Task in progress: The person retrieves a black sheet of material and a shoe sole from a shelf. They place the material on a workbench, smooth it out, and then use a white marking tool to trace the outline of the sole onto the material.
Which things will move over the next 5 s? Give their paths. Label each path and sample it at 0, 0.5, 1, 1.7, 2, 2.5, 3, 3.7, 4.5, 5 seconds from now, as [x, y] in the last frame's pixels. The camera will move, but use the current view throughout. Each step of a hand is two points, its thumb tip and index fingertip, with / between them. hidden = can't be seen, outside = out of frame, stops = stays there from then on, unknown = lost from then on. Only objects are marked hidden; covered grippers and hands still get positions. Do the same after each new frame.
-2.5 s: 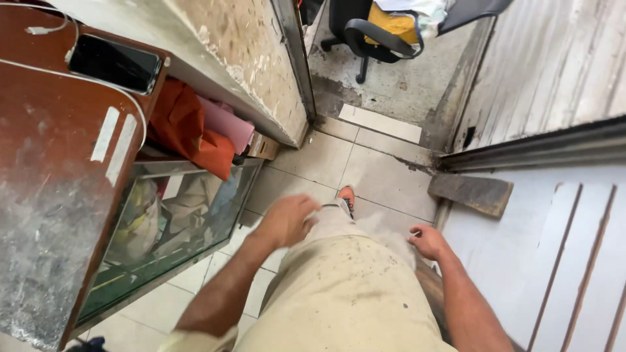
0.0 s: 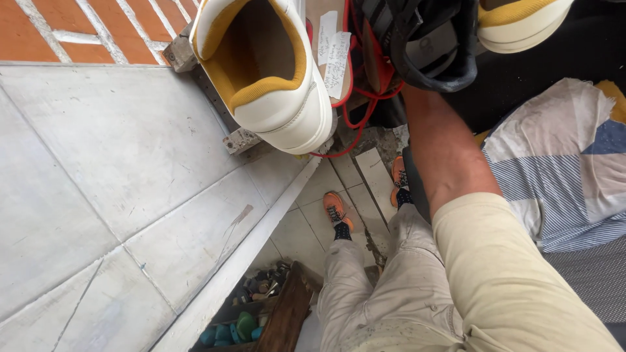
black leather sheet: [411, 68] [424, 132] [393, 244] outside outside outside outside outside outside outside
right hand: [392, 58]/[386, 48] [427, 138]/[423, 119] [394, 265]/[399, 251] outside outside outside outside outside outside outside

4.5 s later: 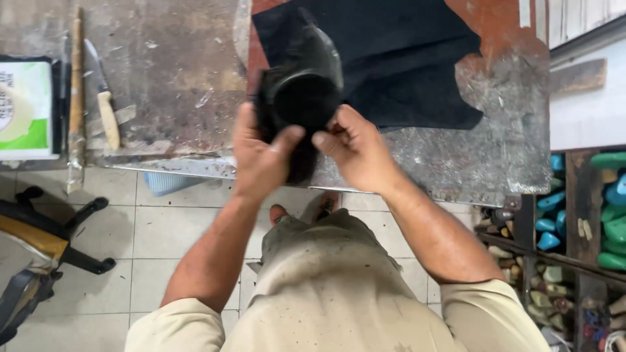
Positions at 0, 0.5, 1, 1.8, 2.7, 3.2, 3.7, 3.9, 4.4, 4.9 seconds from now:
black leather sheet: [386, 61] [375, 58] [410, 21] [444, 101] [400, 81] [401, 69] [401, 69] [401, 69] [411, 88] [476, 43]
black shoe sole: [301, 112] [172, 72] stops
worn dark leather shoe piece: [318, 64] [217, 62] stops
left hand: [294, 126]/[273, 103] [240, 84]/[166, 46] [342, 62]/[341, 53] [338, 84]/[340, 54] [359, 119]/[366, 95] [315, 99]/[288, 59] [308, 93]/[310, 63] [312, 91]/[310, 64] [284, 20]/[293, 16] outside
right hand: [323, 135]/[321, 110] [468, 109]/[468, 102] [439, 83]/[483, 51] [537, 186]/[545, 178] [401, 131]/[401, 114] [503, 84]/[545, 62] [349, 107]/[346, 62] [437, 21]/outside [500, 33]/[508, 7] [605, 156]/[562, 139]

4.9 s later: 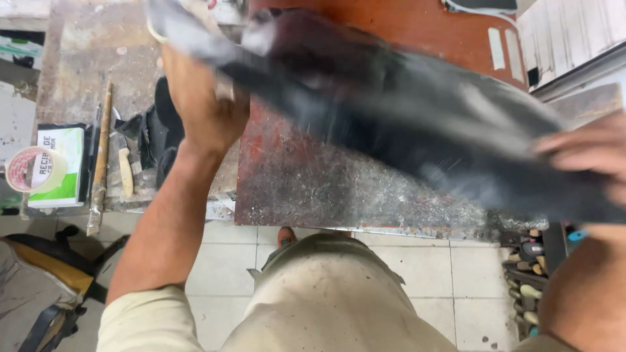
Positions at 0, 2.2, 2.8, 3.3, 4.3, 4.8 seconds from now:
black leather sheet: [381, 112] [362, 116] [379, 129] [381, 127] [360, 139] [360, 139]
left hand: [233, 70]/[225, 78] [253, 138]/[252, 120] [212, 153]/[216, 142] [259, 125]/[251, 113] [428, 234]/[429, 186] [282, 230]/[246, 184]
right hand: [554, 196]/[517, 179] [378, 122]/[386, 90] [252, 165]/[269, 112] [446, 172]/[460, 163] [430, 140]/[436, 137] [385, 138]/[393, 126]

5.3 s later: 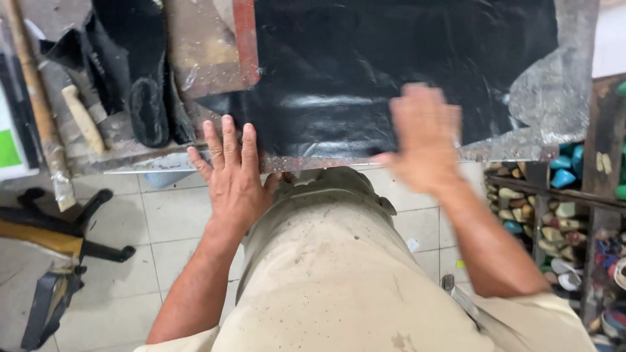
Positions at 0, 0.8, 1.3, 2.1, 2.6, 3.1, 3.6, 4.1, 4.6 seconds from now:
black shoe sole: [139, 64] [139, 64] [139, 64] [139, 64] [125, 44] [98, 5] outside [139, 63] [126, 84]
worn dark leather shoe piece: [174, 88] [174, 88] hidden hidden [140, 23] [133, 9] outside [199, 47] [222, 49]
left hand: [277, 179]/[249, 126] [270, 179]/[247, 127] [517, 142]/[523, 78] [330, 135]/[276, 90] [184, 105]/[151, 83] [166, 94]/[149, 68] [185, 103]/[160, 78] [184, 104]/[175, 71] [168, 107]/[155, 70]
right hand: [371, 160]/[394, 99] [479, 71]/[518, 32] [546, 47]/[554, 37] [508, 58]/[498, 51] unknown

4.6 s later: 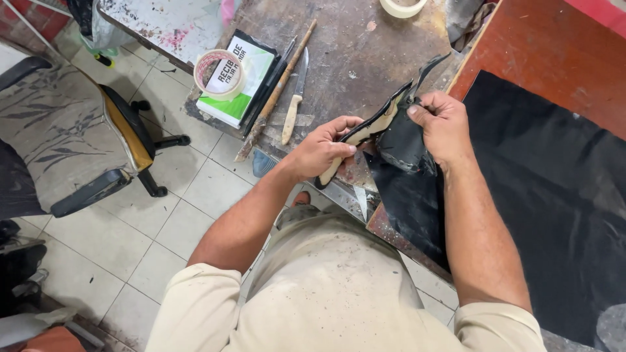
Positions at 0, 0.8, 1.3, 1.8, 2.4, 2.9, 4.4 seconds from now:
black shoe sole: [364, 132] [370, 129] [360, 126] [365, 66] [355, 93] stops
worn dark leather shoe piece: [406, 137] [400, 138] [424, 134] [446, 141] [467, 170] [477, 167] [437, 178]
left hand: [355, 151]/[367, 126] [376, 139]/[390, 109] [384, 125]/[385, 112] [390, 83]/[382, 44] [445, 142]/[448, 132] [414, 129]/[427, 116] [381, 121]/[401, 101]
right hand: [410, 108]/[416, 108] [395, 123]/[406, 130] [441, 118]/[438, 118] [482, 122]/[479, 110] [499, 152]/[497, 137] [486, 164]/[500, 154] [449, 178]/[456, 165]

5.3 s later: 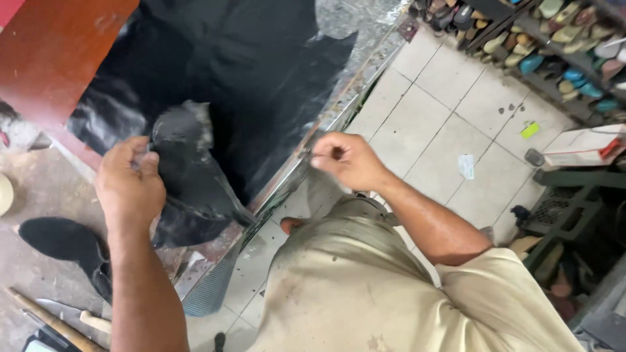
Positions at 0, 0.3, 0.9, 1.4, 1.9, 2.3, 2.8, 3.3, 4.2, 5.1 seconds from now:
worn dark leather shoe piece: [191, 166] [221, 148] [221, 148] [221, 148] [221, 148] [221, 148] [222, 145] [167, 172] [160, 162] [183, 128]
white marking pencil: hidden hidden hidden hidden hidden [435, 107] [388, 110] [292, 163] [152, 77] [236, 144]
worn red-brown wooden board: [196, 68] [196, 68] [227, 49] [224, 50] [237, 71] [261, 62] stops
left hand: [153, 153]/[142, 140] [325, 120]/[301, 78] [337, 100]/[332, 68] [343, 102]/[336, 67] [341, 100]/[330, 64] [347, 104]/[329, 73] [220, 154]/[177, 140] [188, 201]/[163, 192] [220, 201]/[180, 187] [196, 190]/[153, 179]
right hand: [313, 162]/[313, 153] [396, 103]/[398, 96] [419, 80]/[415, 72] [376, 84]/[373, 62] [380, 67]/[376, 61] [439, 114]/[430, 101] [380, 105]/[369, 137] [275, 180]/[266, 166] [153, 112]/[138, 88] [218, 155]/[209, 146]

